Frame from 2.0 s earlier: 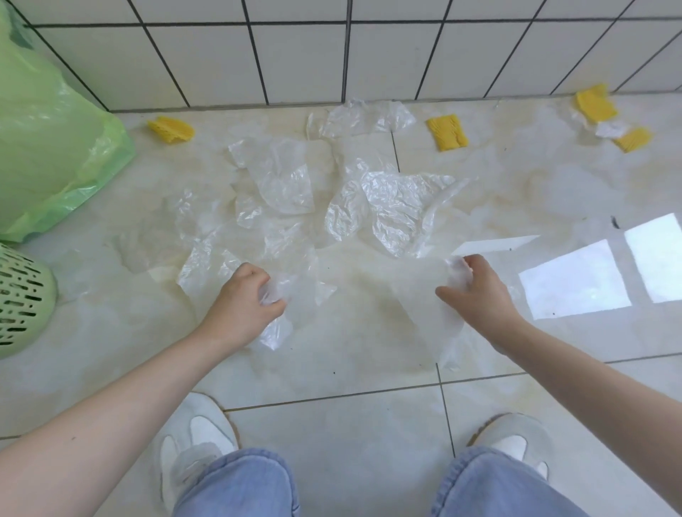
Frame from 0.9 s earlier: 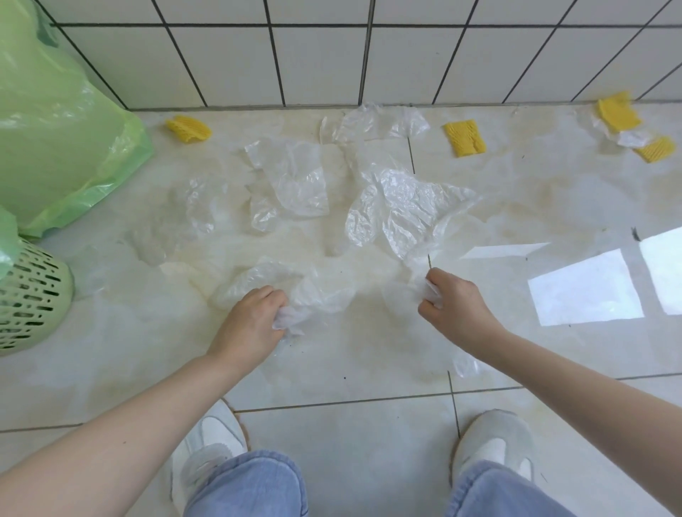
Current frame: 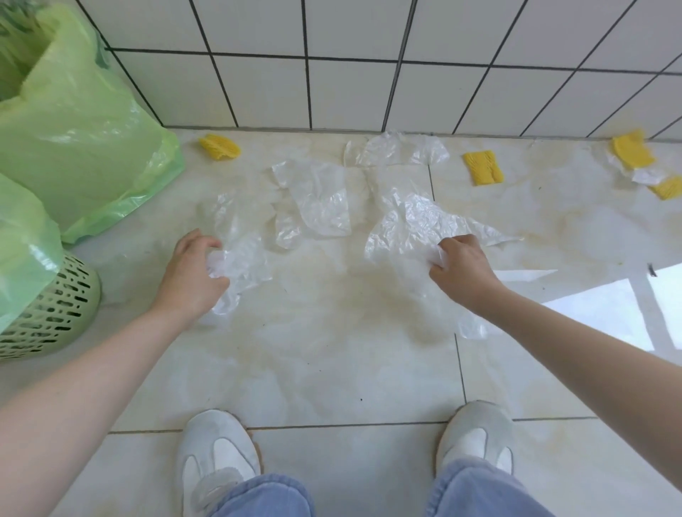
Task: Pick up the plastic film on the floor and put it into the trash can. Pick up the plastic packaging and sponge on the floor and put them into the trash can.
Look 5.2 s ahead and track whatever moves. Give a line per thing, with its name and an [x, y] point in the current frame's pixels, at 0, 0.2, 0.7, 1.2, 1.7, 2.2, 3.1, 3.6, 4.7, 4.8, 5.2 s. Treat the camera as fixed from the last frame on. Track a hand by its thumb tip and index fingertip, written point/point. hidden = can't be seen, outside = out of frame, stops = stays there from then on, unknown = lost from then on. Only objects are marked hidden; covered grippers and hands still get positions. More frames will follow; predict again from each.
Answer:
crumpled clear plastic film: [237, 269] [236, 267] [238, 253] [235, 275] [214, 299] [111, 143] outside outside hidden hidden outside
clear plastic film sheet: [432, 272] [433, 266] [426, 268] [390, 263] [317, 260] [231, 169] outside [11, 83] hidden hidden [26, 95]
left hand: [220, 279]/[214, 242] [214, 278]/[204, 224] [215, 270]/[217, 248] [228, 297]/[212, 264] [215, 301]/[216, 287] [116, 170]/[100, 175] outside [4, 110]/outside outside [7, 56]/[6, 24] [170, 246]/[168, 223]
right hand: [439, 267]/[446, 268] [434, 272]/[440, 266] [427, 268]/[427, 262] [393, 263]/[398, 244] [303, 256]/[305, 233] [223, 147]/[232, 158] outside [36, 93]/[30, 81] [52, 44]/[53, 45] [94, 64]/[97, 62] [219, 159]/[218, 159]

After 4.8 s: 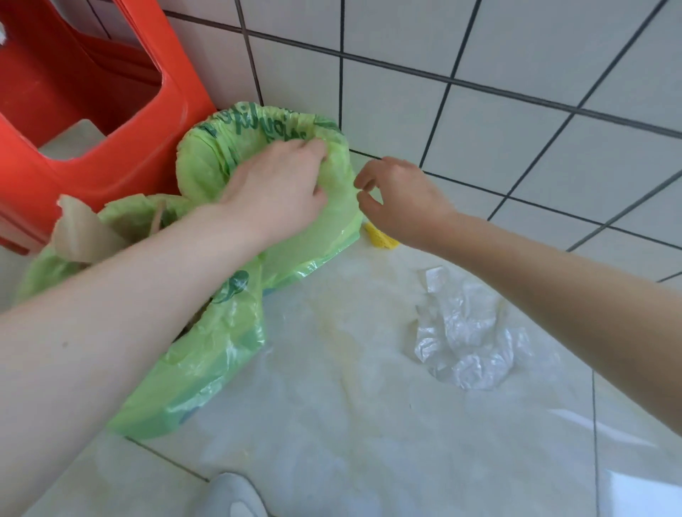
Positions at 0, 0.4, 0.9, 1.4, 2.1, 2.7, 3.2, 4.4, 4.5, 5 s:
clear plastic wrapper: [466, 325] [466, 325] [466, 325] [466, 325] [466, 325] [466, 325] [466, 325] [470, 305] [472, 306] [491, 322]
crumpled yellow sponge: [380, 236] [380, 236] [380, 236] [375, 267] [512, 387] [497, 417] [524, 424] [678, 397] [676, 386] [654, 359]
left hand: [317, 180]/[321, 154] [337, 335]/[338, 309] [290, 346]/[273, 309] [332, 358]/[346, 318] [411, 349]/[426, 344] [435, 376]/[437, 337] [424, 390]/[435, 389] [462, 341]/[478, 330] [465, 346]/[483, 323] [456, 367]/[474, 354]
right hand: [362, 189]/[357, 181] [401, 267]/[396, 262] [380, 267]/[371, 244] [389, 266]/[386, 262] [535, 385]/[510, 369] [504, 400]/[491, 396] [534, 423]/[529, 411] outside outside outside/[678, 340]

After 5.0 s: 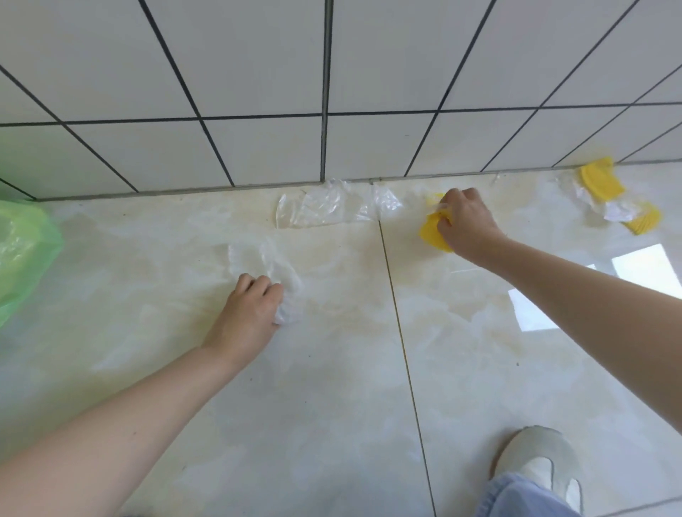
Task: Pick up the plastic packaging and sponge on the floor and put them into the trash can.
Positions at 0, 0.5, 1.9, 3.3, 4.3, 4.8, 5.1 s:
clear plastic wrapper: [266, 275] [363, 260] [415, 226] [595, 200] [389, 185] [62, 259] outside
long clear plastic packaging: [337, 204] [337, 204] [361, 191] [541, 171] [365, 183] [75, 239] outside
crumpled yellow sponge: [436, 231] [446, 252] [479, 233] [620, 224] [461, 227] [255, 286] [126, 269]
square yellow sponge: [437, 201] [451, 203] [476, 214] [616, 210] [461, 202] [256, 251] [135, 227]
yellow sponges with plastic wrap: [612, 198] [612, 198] [612, 198] [594, 175] hidden hidden hidden
left hand: [261, 335]/[268, 315] [345, 274]/[357, 238] [393, 230]/[397, 225] [583, 208]/[582, 194] [367, 205]/[366, 193] [95, 269]/[31, 284] outside
right hand: [448, 217]/[445, 205] [451, 235]/[444, 222] [482, 217]/[493, 214] [624, 209]/[623, 211] [463, 215]/[454, 206] [252, 264]/[238, 262] [127, 243]/[98, 222]

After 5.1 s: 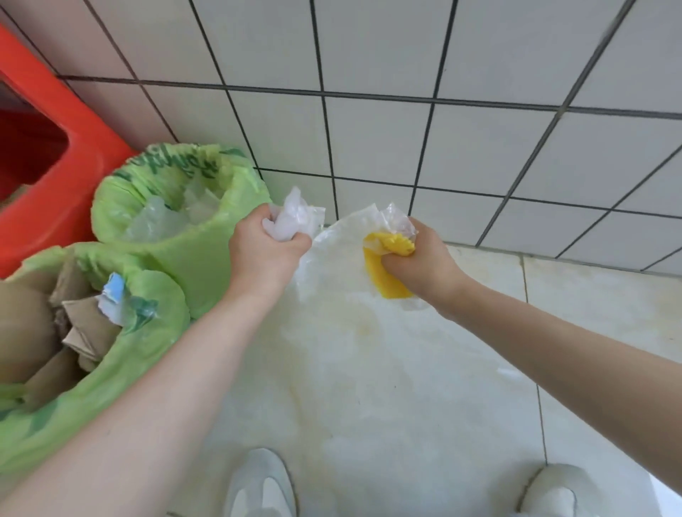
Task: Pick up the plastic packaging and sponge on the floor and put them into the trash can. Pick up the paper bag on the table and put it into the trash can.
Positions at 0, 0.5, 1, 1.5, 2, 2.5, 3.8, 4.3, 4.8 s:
clear plastic wrapper: [295, 219] [126, 125] [154, 186] [188, 224] [174, 222] stops
long clear plastic packaging: [290, 213] [118, 114] hidden hidden hidden hidden hidden hidden hidden
crumpled yellow sponge: [388, 265] [271, 171] [187, 199] [212, 221] [184, 200] stops
square yellow sponge: [391, 243] [273, 142] [167, 175] [189, 206] [127, 149] hidden hidden hidden hidden
left hand: [298, 237]/[277, 236] [143, 135]/[116, 122] [173, 200]/[144, 179] [184, 234]/[165, 221] [91, 173]/[93, 176] unknown
right hand: [390, 251]/[378, 235] [280, 155]/[277, 117] [171, 178]/[172, 151] [203, 206]/[209, 211] [157, 141]/[158, 133] unknown

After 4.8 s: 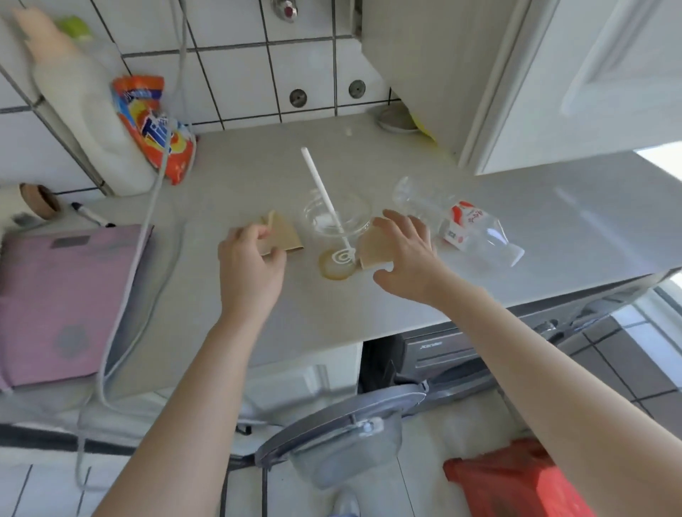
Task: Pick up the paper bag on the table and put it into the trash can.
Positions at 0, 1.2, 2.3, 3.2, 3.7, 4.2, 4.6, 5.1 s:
small brown paper bag: [277, 235] [297, 290] outside outside outside stops
small brown paper bag: [374, 246] [399, 288] outside outside outside outside hidden hidden
left hand: [270, 251]/[268, 232] [282, 312]/[279, 290] outside outside outside outside outside outside
right hand: [378, 272]/[374, 220] [409, 304]/[403, 288] outside outside outside outside outside outside

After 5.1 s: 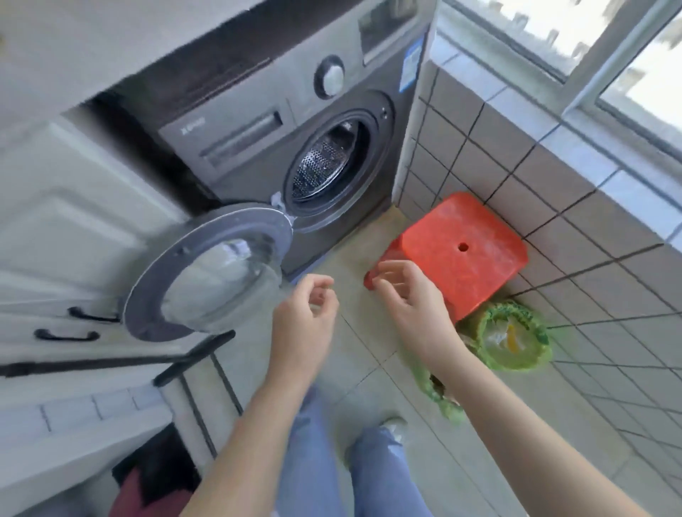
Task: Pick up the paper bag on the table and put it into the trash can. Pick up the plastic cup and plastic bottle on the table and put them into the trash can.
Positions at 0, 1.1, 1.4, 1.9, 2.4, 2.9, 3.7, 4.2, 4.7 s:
clear plastic cup with straw: outside outside outside outside outside [394, 181] [571, 348] [528, 328] [531, 316]
clear plastic bottle with red label: outside outside outside outside outside [527, 250] [650, 441] [554, 373] [537, 346]
left hand: [331, 292]/[336, 284] outside outside outside [97, 54]/outside [415, 253]/[387, 177] [570, 388]/[550, 340] [524, 345]/[521, 302] [522, 327]/[525, 307]
right hand: [381, 280]/[379, 265] outside outside outside [158, 32]/outside [507, 244]/[551, 241] [645, 426]/[649, 448] [551, 366]/[554, 378] [535, 338]/[543, 349]

